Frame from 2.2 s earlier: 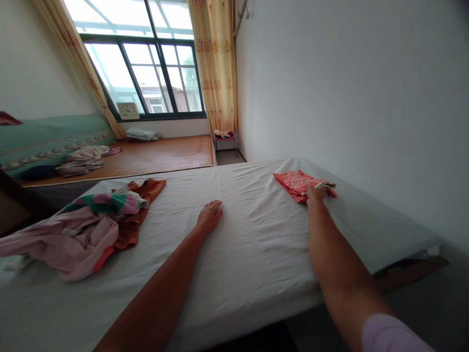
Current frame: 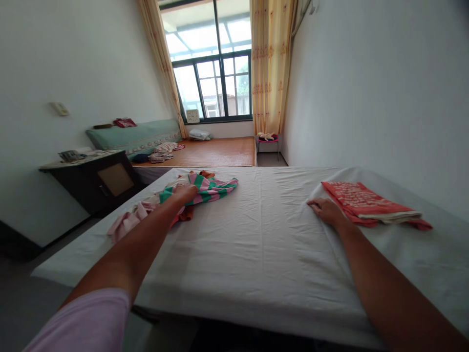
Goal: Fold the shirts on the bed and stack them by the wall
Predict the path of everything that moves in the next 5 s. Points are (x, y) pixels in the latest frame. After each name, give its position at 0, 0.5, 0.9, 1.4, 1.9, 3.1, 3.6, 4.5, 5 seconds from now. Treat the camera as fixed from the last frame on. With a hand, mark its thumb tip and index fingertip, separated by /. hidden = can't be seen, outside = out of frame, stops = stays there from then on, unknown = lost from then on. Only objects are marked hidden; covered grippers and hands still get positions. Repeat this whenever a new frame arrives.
green and pink striped shirt: (204, 190) (250, 203) (256, 209) (260, 217) (256, 218) (262, 231) (262, 232) (277, 204) (273, 200)
left hand: (203, 187)/(197, 190) (275, 215)/(280, 216) (234, 207)/(235, 201) (215, 194)/(220, 193) (237, 203)/(239, 205) (215, 189)/(218, 193) (219, 208)/(219, 206) (260, 215)/(259, 218) (234, 214)/(235, 213)
right hand: (313, 206)/(307, 204) (312, 205)/(306, 204) (285, 216)/(280, 207) (301, 216)/(301, 219) (283, 215)/(281, 208) (294, 203)/(295, 205) (275, 216)/(271, 213) (308, 194)/(306, 192) (303, 219)/(303, 223)

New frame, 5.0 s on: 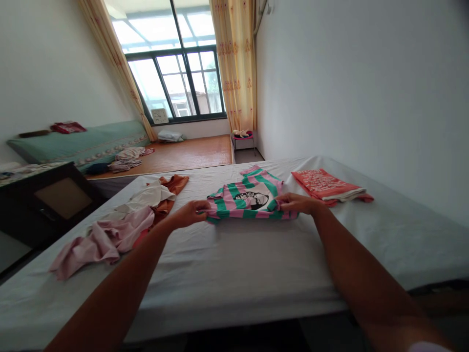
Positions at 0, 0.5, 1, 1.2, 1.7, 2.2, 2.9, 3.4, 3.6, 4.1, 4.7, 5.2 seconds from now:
green and pink striped shirt: (247, 198) (241, 216) (234, 214) (234, 214) (233, 215) (232, 217) (232, 201) (230, 203) (232, 206) (231, 203) stops
left hand: (210, 218)/(212, 217) (212, 202)/(211, 195) (194, 188)/(192, 184) (202, 210)/(203, 212) (184, 252)/(193, 248) (183, 252)/(188, 252) (193, 202)/(191, 199) (196, 213)/(196, 198) (191, 216)/(193, 205) (226, 226)/(231, 214) (209, 224)/(210, 212) (187, 224)/(195, 225)
right hand: (276, 212)/(277, 215) (275, 193)/(277, 197) (276, 192)/(277, 197) (274, 199)/(280, 204) (279, 215)/(277, 212) (278, 231)/(276, 228) (276, 190)/(276, 192) (275, 201)/(274, 200) (280, 208)/(279, 208) (242, 220)/(236, 210) (266, 205)/(264, 197) (280, 213)/(274, 211)

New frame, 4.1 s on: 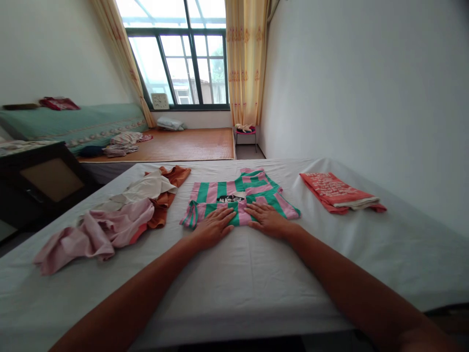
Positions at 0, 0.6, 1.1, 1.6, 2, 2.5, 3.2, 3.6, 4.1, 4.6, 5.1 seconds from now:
left hand: (233, 227)/(238, 214) (213, 223)/(214, 209) (191, 222)/(199, 223) (199, 210)/(206, 207) (214, 221)/(215, 209) (198, 211)/(200, 204) (252, 188)/(253, 183) (255, 210)/(265, 205) (259, 208)/(262, 203) (250, 206)/(250, 197) (199, 192)/(198, 186)
right hand: (250, 221)/(243, 210) (274, 206)/(272, 198) (290, 216)/(283, 214) (275, 200)/(271, 200) (259, 216)/(255, 204) (272, 205)/(272, 196) (273, 205)/(272, 196) (288, 189)/(281, 184) (272, 204)/(266, 201) unknown

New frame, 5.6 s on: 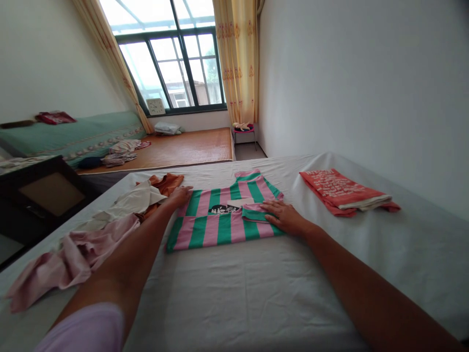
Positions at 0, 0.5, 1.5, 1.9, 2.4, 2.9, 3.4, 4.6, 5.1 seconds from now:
green and pink striped shirt: (226, 215) (224, 220) (224, 217) (220, 224) (222, 224) (222, 224) (226, 223) (225, 223) (233, 220)
left hand: (192, 193)/(193, 193) (189, 215)/(194, 212) (189, 213)/(195, 212) (181, 216)/(187, 215) (182, 218)/(188, 218) (182, 219)/(188, 218) (183, 219)/(189, 218) (180, 211)/(180, 213) (189, 213)/(192, 203)
right hand: (266, 216)/(259, 207) (266, 217)/(259, 207) (253, 179)/(253, 176) (267, 196)/(265, 192) (265, 195)/(265, 195) (277, 226)/(273, 225) (275, 201)/(275, 201) (248, 227)/(242, 212) (292, 185)/(285, 182)

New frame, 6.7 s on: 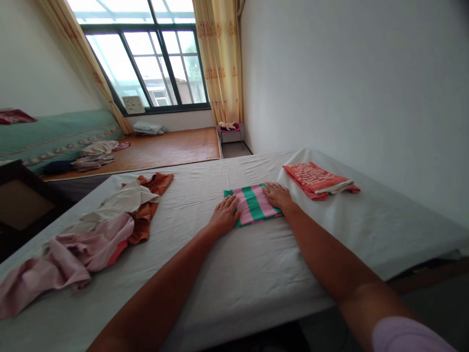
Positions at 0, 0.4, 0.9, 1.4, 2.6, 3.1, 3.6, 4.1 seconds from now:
green and pink striped shirt: (252, 204) (252, 204) (252, 204) (253, 203) (316, 180) stops
white shirt with cartoon print: (123, 201) (123, 201) (123, 201) (123, 201) (123, 201) (123, 201) (130, 201) (182, 200)
left hand: (240, 211)/(240, 199) (240, 211)/(238, 198) (239, 211)/(237, 199) (238, 211)/(237, 200) (240, 214)/(239, 204) (165, 216)/(170, 211) (137, 206)/(132, 204) (245, 190)/(246, 193)
right hand: (264, 189)/(264, 185) (238, 206)/(233, 197) (263, 192)/(269, 184) (261, 195)/(263, 197) (286, 198)/(294, 204) (228, 214)/(233, 216) (229, 215)/(233, 217) (233, 210)/(234, 204)

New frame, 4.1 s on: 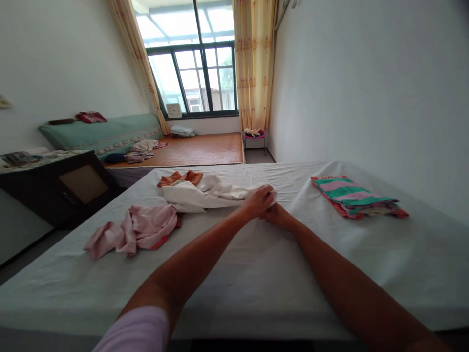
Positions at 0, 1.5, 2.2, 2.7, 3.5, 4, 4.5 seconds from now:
white shirt with cartoon print: (213, 196) (260, 209) (263, 196) (258, 194) (264, 193) (260, 197) (255, 201)
left hand: (272, 194)/(272, 198) (220, 190)/(220, 189) (222, 199)/(222, 200) (195, 183)/(194, 180) (226, 196)/(229, 194) unknown
right hand: (258, 212)/(259, 207) (294, 200)/(286, 188) unknown

